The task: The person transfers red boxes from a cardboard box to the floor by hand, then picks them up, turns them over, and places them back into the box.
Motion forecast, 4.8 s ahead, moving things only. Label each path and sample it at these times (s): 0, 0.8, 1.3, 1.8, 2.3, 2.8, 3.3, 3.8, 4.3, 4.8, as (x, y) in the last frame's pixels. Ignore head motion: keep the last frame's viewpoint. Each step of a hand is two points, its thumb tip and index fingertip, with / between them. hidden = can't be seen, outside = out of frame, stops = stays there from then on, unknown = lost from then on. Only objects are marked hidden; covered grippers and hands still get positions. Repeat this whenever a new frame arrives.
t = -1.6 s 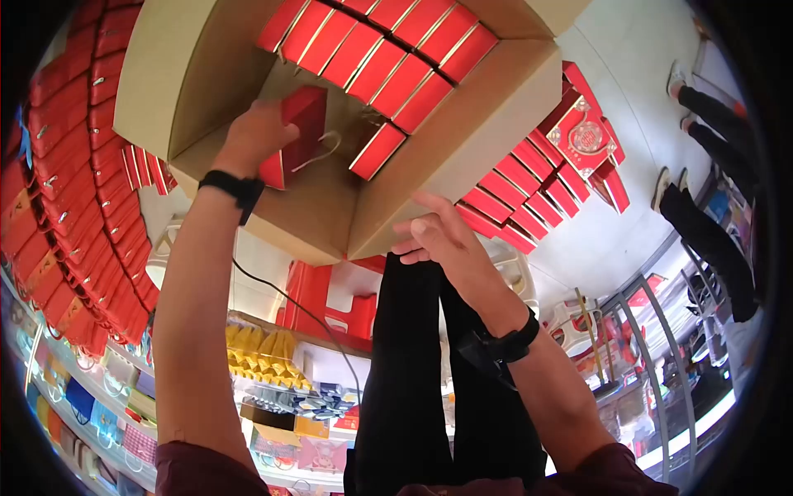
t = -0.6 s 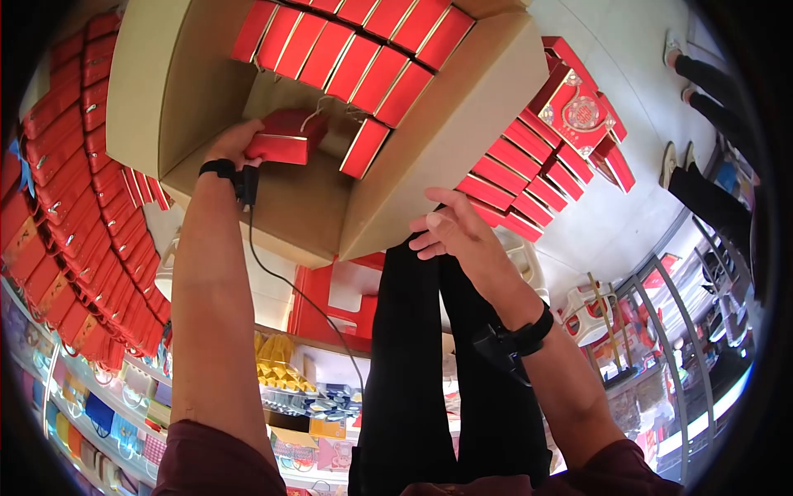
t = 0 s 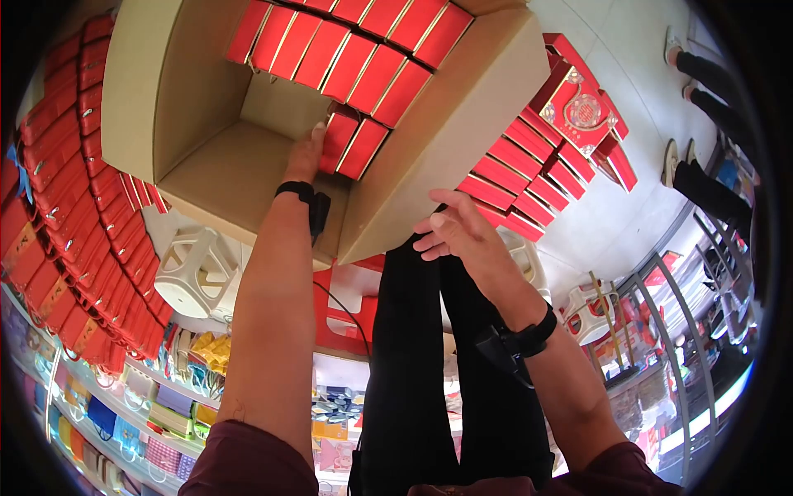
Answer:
red gift box with gold trim: (479, 211) (479, 211) (479, 211) (477, 211) (482, 227) (543, 256) (264, 111) (311, 114) (317, 126) (313, 128)
left hand: (329, 130)/(315, 130) (341, 122)/(329, 120) (528, 209)/(520, 193) (469, 195)/(450, 188) (466, 218)/(461, 217) (513, 294)/(554, 247) (249, 154)/(211, 124) (316, 131)/(287, 119) (326, 99)/(308, 99) (314, 99)/(299, 101)
right hand: (440, 216)/(431, 199) (493, 220)/(479, 211) (519, 246)/(511, 245) (505, 235)/(500, 233) (522, 243)/(514, 243) (576, 250)/(559, 233) (532, 204)/(482, 208) (504, 209)/(473, 212) (494, 210)/(467, 213) (532, 191)/(508, 193)

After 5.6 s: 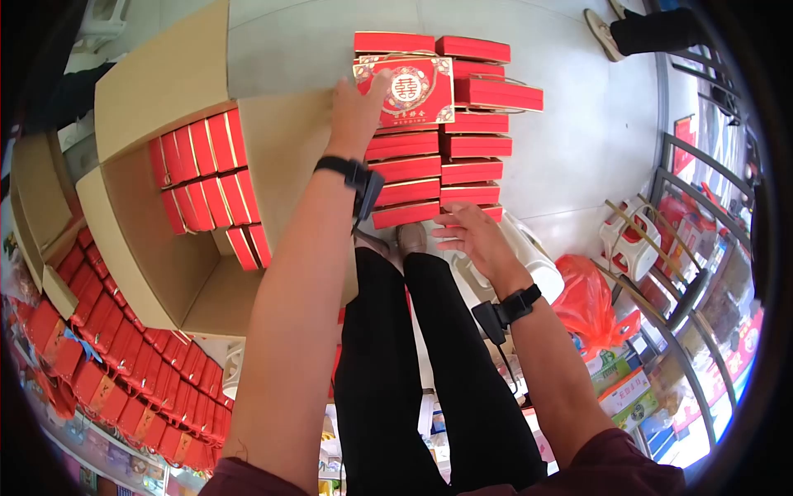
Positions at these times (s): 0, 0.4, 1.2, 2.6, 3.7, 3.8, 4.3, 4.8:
red gift box with gold trim: (405, 91) (407, 93) (324, 195) (231, 247) stops
red gift box with gold trim: (501, 95) (501, 95) (501, 95) (501, 95) (501, 95) (482, 92) (502, 104) (355, 231)
left hand: (390, 72)/(353, 81) (386, 85)/(372, 92) (271, 230)/(285, 203) (238, 242)/(226, 244) (235, 267)/(233, 253) (240, 269)/(238, 254) (242, 296)/(242, 280) (348, 350)/(296, 308)
right hand: (458, 206)/(447, 206) (469, 215)/(456, 216) (389, 208)/(383, 177) (313, 249)/(311, 245) (516, 123)/(521, 84) (510, 120)/(510, 81) (523, 126)/(533, 99) (361, 222)/(384, 214)

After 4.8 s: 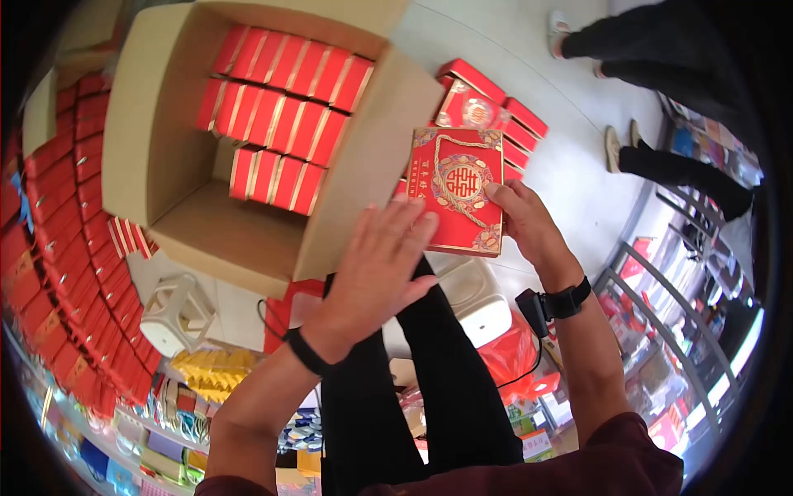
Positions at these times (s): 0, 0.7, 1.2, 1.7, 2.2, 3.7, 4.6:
red gift box with gold trim: (456, 190) (180, 167) (210, 170) (227, 166) stops
red gift box with gold trim: (455, 241) (455, 241) (455, 241) (455, 241) (455, 241) (470, 264) (238, 165)
left hand: (427, 278)/(433, 216) (184, 191)/(161, 181) (219, 173)/(202, 169) (232, 166)/(223, 164) (225, 153)/(218, 147) (461, 258)/(452, 264) (226, 213)/(196, 191)
right hand: (490, 181)/(483, 188) (308, 186)/(307, 194) (344, 201)/(344, 207) (373, 189)/(368, 195) (459, 222)/(454, 226) (499, 268)/(497, 273) (412, 185)/(399, 184)

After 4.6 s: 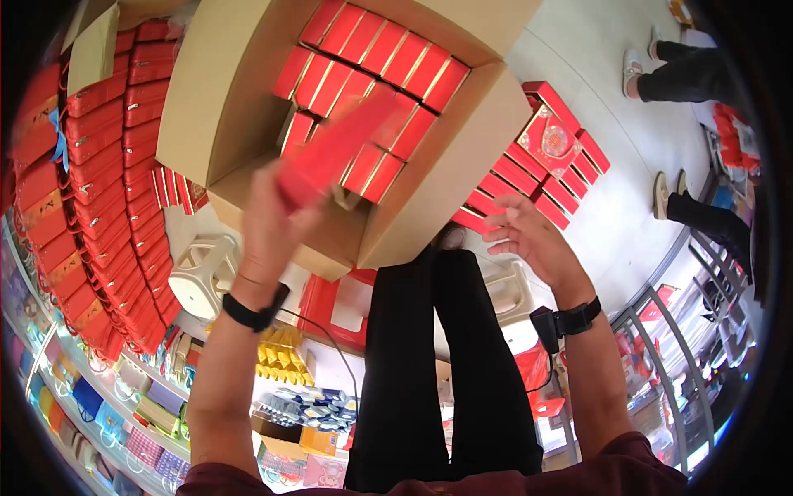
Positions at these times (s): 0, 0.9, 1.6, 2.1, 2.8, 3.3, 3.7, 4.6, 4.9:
red gift box with gold trim: (337, 146) (277, 131) (274, 133) (274, 133) (274, 133) (274, 133) (274, 133) (276, 121) (291, 120)
red gift box with gold trim: (472, 221) (472, 221) (472, 221) (476, 223) (493, 271) (534, 303) (398, 240) (379, 80) (348, 82)
left hand: (325, 196)/(291, 165) (287, 144)/(264, 129) (383, 155)/(380, 142) (463, 203)/(443, 204) (479, 257)/(467, 254) (493, 288)/(489, 278) (302, 210)/(334, 209) (288, 126)/(274, 119) (302, 117)/(288, 116)
right hand: (513, 208)/(496, 203) (464, 243)/(454, 243) (503, 251)/(497, 253) (514, 273)/(507, 274) (588, 441)/(583, 444) unknown

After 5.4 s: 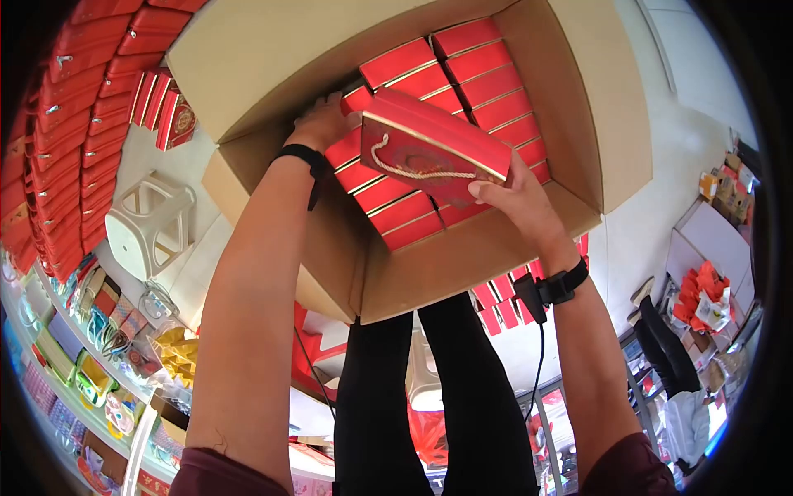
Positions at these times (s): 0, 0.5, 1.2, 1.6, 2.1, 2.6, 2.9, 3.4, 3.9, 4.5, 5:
red gift box with gold trim: (351, 103) (339, 114) (339, 114) (339, 114) (339, 114) (353, 113) hidden hidden hidden hidden (310, 119)
red gift box with gold trim: (435, 145) (378, 199) (327, 263) (280, 353) (367, 173) (398, 86) (335, 111) (336, 106) (338, 103) (338, 103) (333, 108)
left hand: (359, 115)/(335, 95) (346, 213)/(332, 162) (303, 300)/(269, 237) (272, 402)/(218, 339) (370, 206)/(338, 156) (363, 112)/(342, 99) (364, 116)/(352, 111) (364, 116)/(344, 99) (355, 128)/(343, 116) (339, 137)/(325, 131) (283, 130)/(299, 127)
right hand: (473, 183)/(478, 146) (437, 206)/(435, 171) unknown

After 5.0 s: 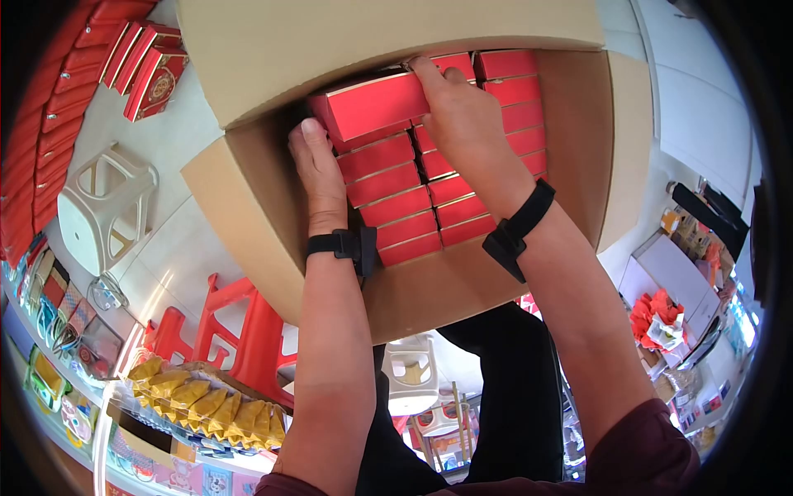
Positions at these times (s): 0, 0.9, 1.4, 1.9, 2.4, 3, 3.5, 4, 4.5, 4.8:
red gift box with gold trim: (369, 108) (348, 116) (349, 103) (362, 94) stops
left hand: (304, 123)/(314, 120) (321, 103)/(305, 105) (320, 90)/(315, 104) (335, 85)/(329, 105) (341, 94)/(311, 97) (387, 115)/(383, 80) (383, 119)/(381, 88) (367, 149)/(339, 160) (415, 177)/(372, 156) (571, 326)/(570, 305)
right hand: (439, 108)/(424, 72) (382, 129)/(386, 72) (395, 109)/(399, 79) (398, 111)/(408, 89) (418, 147)/(422, 118) (406, 200)/(398, 169) (427, 213)/(429, 185) (472, 243)/(468, 222) (512, 342)/(508, 324) (518, 349)/(515, 337)

